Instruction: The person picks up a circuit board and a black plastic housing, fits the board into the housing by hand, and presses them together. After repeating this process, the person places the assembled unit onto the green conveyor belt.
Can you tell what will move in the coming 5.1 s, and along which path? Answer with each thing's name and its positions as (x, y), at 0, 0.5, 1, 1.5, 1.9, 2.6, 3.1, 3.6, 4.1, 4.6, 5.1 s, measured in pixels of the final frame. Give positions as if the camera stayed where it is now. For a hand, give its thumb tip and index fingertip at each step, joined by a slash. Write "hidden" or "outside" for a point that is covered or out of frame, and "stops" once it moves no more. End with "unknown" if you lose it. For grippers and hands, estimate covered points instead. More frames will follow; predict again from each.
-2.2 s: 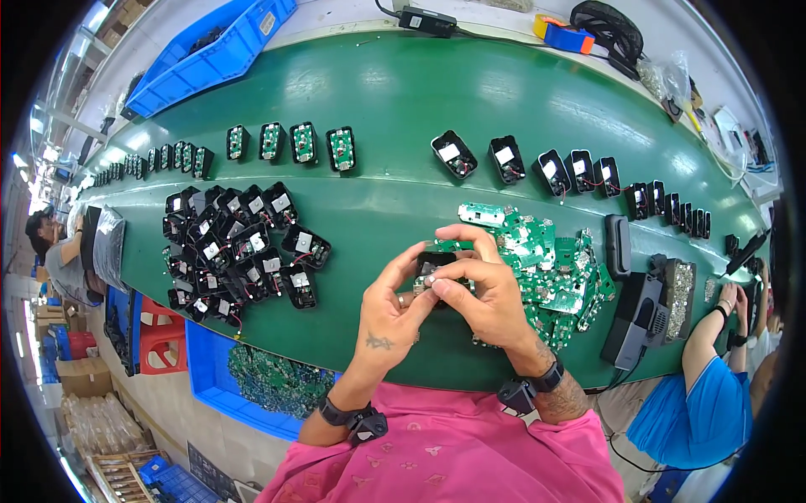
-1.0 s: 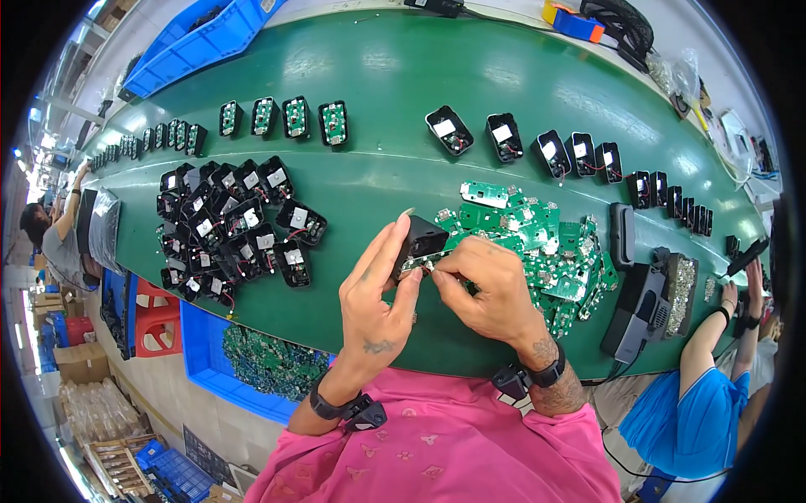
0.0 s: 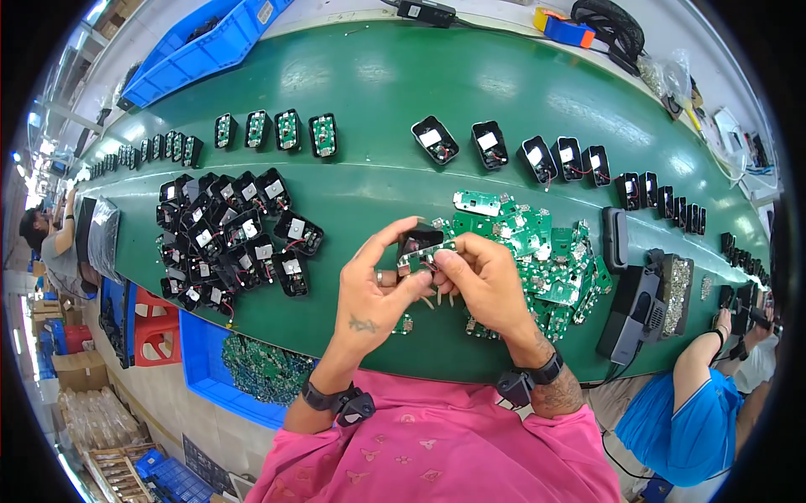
black plastic housing: (421, 245) (411, 253) (411, 241) (417, 252) (417, 257) (348, 141) (328, 134) stops
green circuit board: (426, 257) (436, 257) (422, 263) (417, 257) (417, 261) (347, 140) (328, 132) stops
black plastic housing: (435, 141) (435, 141) (435, 141) (435, 141) (435, 141) (435, 141) (435, 141) (443, 144) (453, 237) (394, 242) (392, 236)
green circuit board: (403, 324) (403, 324) (403, 324) (403, 324) (403, 324) (403, 324) (425, 293) (449, 259) (451, 271) (452, 244) (423, 260)
left hand: (421, 275)/(412, 224) (421, 278)/(414, 227) (406, 258)/(412, 218) (409, 250)/(403, 225) (409, 250)/(406, 234) (347, 125)/(343, 118) (410, 169)/(392, 109) (442, 159)/(422, 121) (432, 260)/(418, 199) (412, 265)/(419, 258) (423, 276)/(418, 239)
right hand: (437, 257)/(440, 262) (452, 246)/(455, 274) (432, 269)/(440, 286) (433, 262)/(446, 271) (430, 262)/(426, 222) (385, 318)/(381, 288) (396, 329)/(391, 317) (454, 252)/(454, 249) (445, 267)/(440, 259) (464, 242)/(456, 238) (432, 258)/(435, 238)

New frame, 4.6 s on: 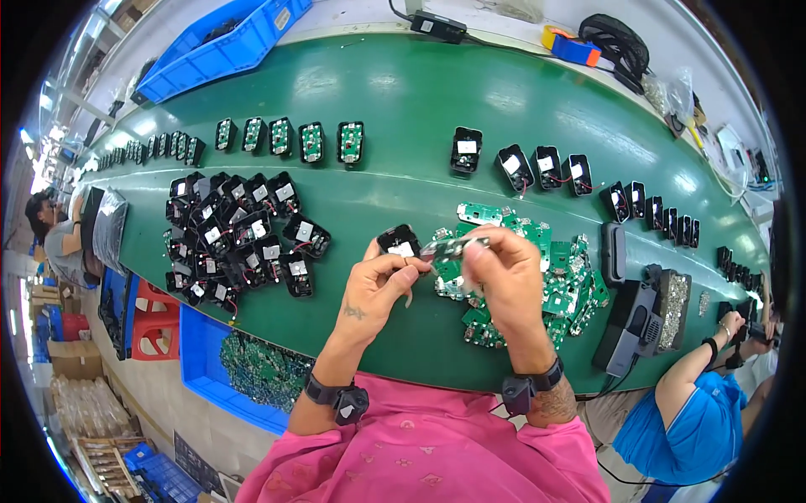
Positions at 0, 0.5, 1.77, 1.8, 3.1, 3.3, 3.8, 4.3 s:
black plastic housing: (399, 245) (398, 241) (395, 257) (396, 258) (394, 251) (397, 252) (418, 259) (394, 249)
green circuit board: (453, 249) (426, 265) (414, 289) (413, 291) (412, 269) (407, 267) (411, 275) (404, 265)
left hand: (415, 272)/(421, 267) (425, 284)/(421, 248) (425, 278)/(401, 226) (426, 280)/(403, 227) (421, 287)/(396, 227) (420, 283)/(403, 230) (431, 284)/(423, 239) (407, 277)/(394, 232)
right hand: (465, 251)/(457, 247) (434, 266)/(438, 247) (435, 283)/(438, 272) (435, 284)/(438, 276) (431, 264)/(435, 257) (429, 269)/(435, 250) (428, 277)/(429, 269) (428, 280)/(432, 277)

